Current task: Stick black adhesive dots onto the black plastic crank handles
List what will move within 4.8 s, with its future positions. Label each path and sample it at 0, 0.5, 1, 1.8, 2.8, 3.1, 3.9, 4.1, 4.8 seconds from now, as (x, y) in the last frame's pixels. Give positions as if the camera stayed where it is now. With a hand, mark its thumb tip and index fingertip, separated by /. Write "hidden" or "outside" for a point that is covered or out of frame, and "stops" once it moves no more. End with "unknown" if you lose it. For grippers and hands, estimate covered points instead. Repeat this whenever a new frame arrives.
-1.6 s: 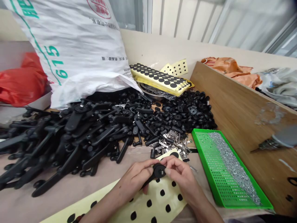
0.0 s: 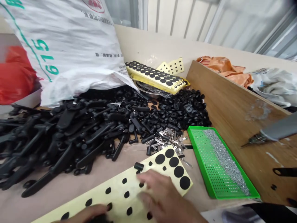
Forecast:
black crank handle: hidden hidden hidden hidden (139, 126) (148, 149) (150, 160) (150, 164) (151, 165)
long yellow sticker sheet: (121, 195) (118, 200) (114, 192) (119, 184) (129, 197) stops
right hand: (146, 189)/(140, 176) (166, 160)/(163, 158) (166, 160)/(162, 162) (165, 163)/(162, 167) (171, 154)/(171, 159) (165, 155)/(167, 159) (166, 161)/(168, 163) (163, 161)/(165, 164) (164, 163)/(166, 166)

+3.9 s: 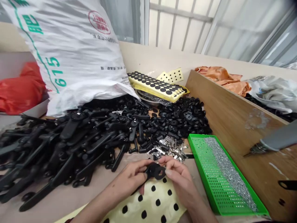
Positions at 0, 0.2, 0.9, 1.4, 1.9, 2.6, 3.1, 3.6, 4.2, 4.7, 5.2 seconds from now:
black crank handle: (150, 171) (150, 175) (151, 176) (151, 173) (152, 177) (151, 178) (151, 177) (149, 175) (151, 180) hidden hidden
black adhesive ring: (159, 173) (156, 173) (158, 175) (157, 182) (159, 175) (156, 176) (156, 176) (153, 174) (156, 179) hidden hidden
left hand: (151, 175)/(159, 163) (150, 182)/(161, 165) (150, 181)/(161, 167) (149, 178)/(159, 166) (148, 184)/(159, 168) (149, 181)/(159, 168) (156, 175)/(158, 169) (153, 176)/(156, 171) (157, 182)/(159, 171) unknown
right hand: (166, 172)/(168, 175) (163, 173)/(166, 175) (164, 174)/(166, 178) (162, 180)/(165, 183) (165, 175)/(168, 178) (163, 174)/(166, 178) (162, 174)/(164, 178) (158, 172)/(161, 175) (162, 172)/(156, 172) (159, 206)/(152, 205) (178, 175)/(174, 172)

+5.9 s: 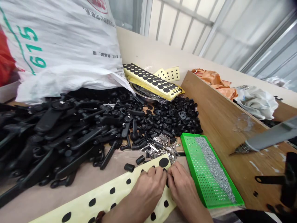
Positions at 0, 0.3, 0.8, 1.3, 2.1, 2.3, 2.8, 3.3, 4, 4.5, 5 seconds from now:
black crank handle: hidden hidden hidden hidden hidden hidden hidden (145, 176) (144, 182) stops
black adhesive ring: (166, 172) (166, 172) (170, 179) (160, 177) (159, 175) (159, 175) (159, 174) (161, 175) (151, 181) stops
long yellow sticker sheet: (116, 195) (115, 198) (120, 200) (148, 177) stops
left hand: (156, 183)/(162, 175) (157, 184)/(162, 175) (144, 175)/(154, 173) (139, 152)/(144, 152) (152, 137)/(152, 140) (152, 128)/(151, 126) (113, 152)/(123, 139) (142, 182)/(150, 172) (140, 187)/(153, 176) (142, 182)/(153, 179) (146, 178)/(154, 181)
right hand: (172, 172)/(168, 178) (173, 173)/(169, 178) (173, 178)/(169, 182) (170, 180)/(168, 184) unknown

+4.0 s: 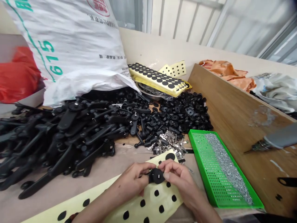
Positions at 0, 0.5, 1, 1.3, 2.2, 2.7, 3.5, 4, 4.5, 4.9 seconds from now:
black crank handle: (152, 177) (152, 177) (152, 178) (152, 178) (151, 176) (146, 182) hidden hidden hidden hidden
black adhesive ring: hidden hidden hidden hidden hidden hidden (179, 187) (171, 185) (170, 186) (170, 187)
long yellow sticker sheet: (130, 204) (130, 204) (130, 204) (130, 204) (130, 204) (130, 204) (130, 204) (108, 205) stops
left hand: (148, 181)/(160, 171) (149, 176)/(160, 174) (152, 173)/(161, 176) (152, 174)/(161, 177) (153, 177)/(159, 170) (150, 183)/(154, 169) unknown
right hand: (164, 175)/(167, 178) (165, 175)/(167, 178) (164, 176)/(166, 178) (163, 175)/(165, 178) (162, 174)/(164, 177) (161, 173)/(157, 171) (186, 191)/(180, 184) (177, 187)/(172, 186) (178, 185)/(173, 188) (176, 186)/(174, 194)

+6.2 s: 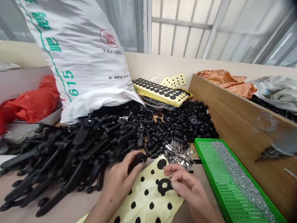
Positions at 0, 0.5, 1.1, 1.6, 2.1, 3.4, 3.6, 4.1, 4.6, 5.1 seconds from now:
black crank handle: (137, 162) (155, 187) (155, 188) (157, 185) (155, 183) hidden hidden hidden hidden hidden
black adhesive ring: (164, 185) (163, 183) (162, 182) (162, 183) (160, 181) hidden hidden hidden hidden hidden
black adhesive ring: (174, 188) (174, 188) (174, 188) (174, 188) (174, 188) (174, 188) (174, 188) (171, 186) (168, 184) (171, 183)
long yellow sticker sheet: (142, 201) (142, 201) (142, 201) (142, 201) (142, 201) outside outside outside outside (116, 215)
left hand: (140, 163)/(140, 153) (155, 174)/(161, 170) (157, 174)/(167, 174) (161, 180)/(164, 176) (158, 178)/(159, 174) outside/(145, 207) (152, 211)/(166, 198) (169, 201)/(168, 202) (166, 200)/(168, 193) (165, 197)/(170, 189)
right hand: (172, 183)/(171, 189) (170, 180)/(170, 184) (167, 180)/(168, 185) (166, 181)/(168, 187) (173, 169)/(168, 165) (178, 185)/(174, 181) (178, 185)/(173, 181) unknown

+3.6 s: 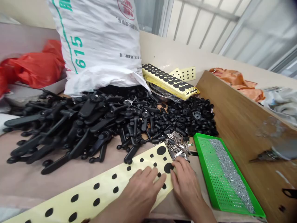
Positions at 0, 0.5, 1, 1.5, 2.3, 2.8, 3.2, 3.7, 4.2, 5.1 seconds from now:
black crank handle: (132, 152) (132, 152) (132, 152) (132, 152) (132, 152) (142, 143) (154, 163) (153, 170) (151, 170) (155, 173)
black adhesive ring: (168, 168) (168, 168) (167, 167) (169, 167) (167, 170) (172, 174) (173, 171) (167, 171) (169, 172) (165, 172)
long yellow sticker sheet: (111, 192) (105, 195) (84, 202) (116, 185) (111, 183) (146, 183) stops
left hand: (147, 188)/(160, 180) (164, 182)/(162, 183) (161, 181)/(163, 176) (158, 179)/(164, 173) (152, 174)/(157, 175) (131, 152)/(143, 139) (143, 164)/(152, 164) (152, 170)/(157, 158) (146, 176)/(160, 165) (150, 178)/(164, 172)

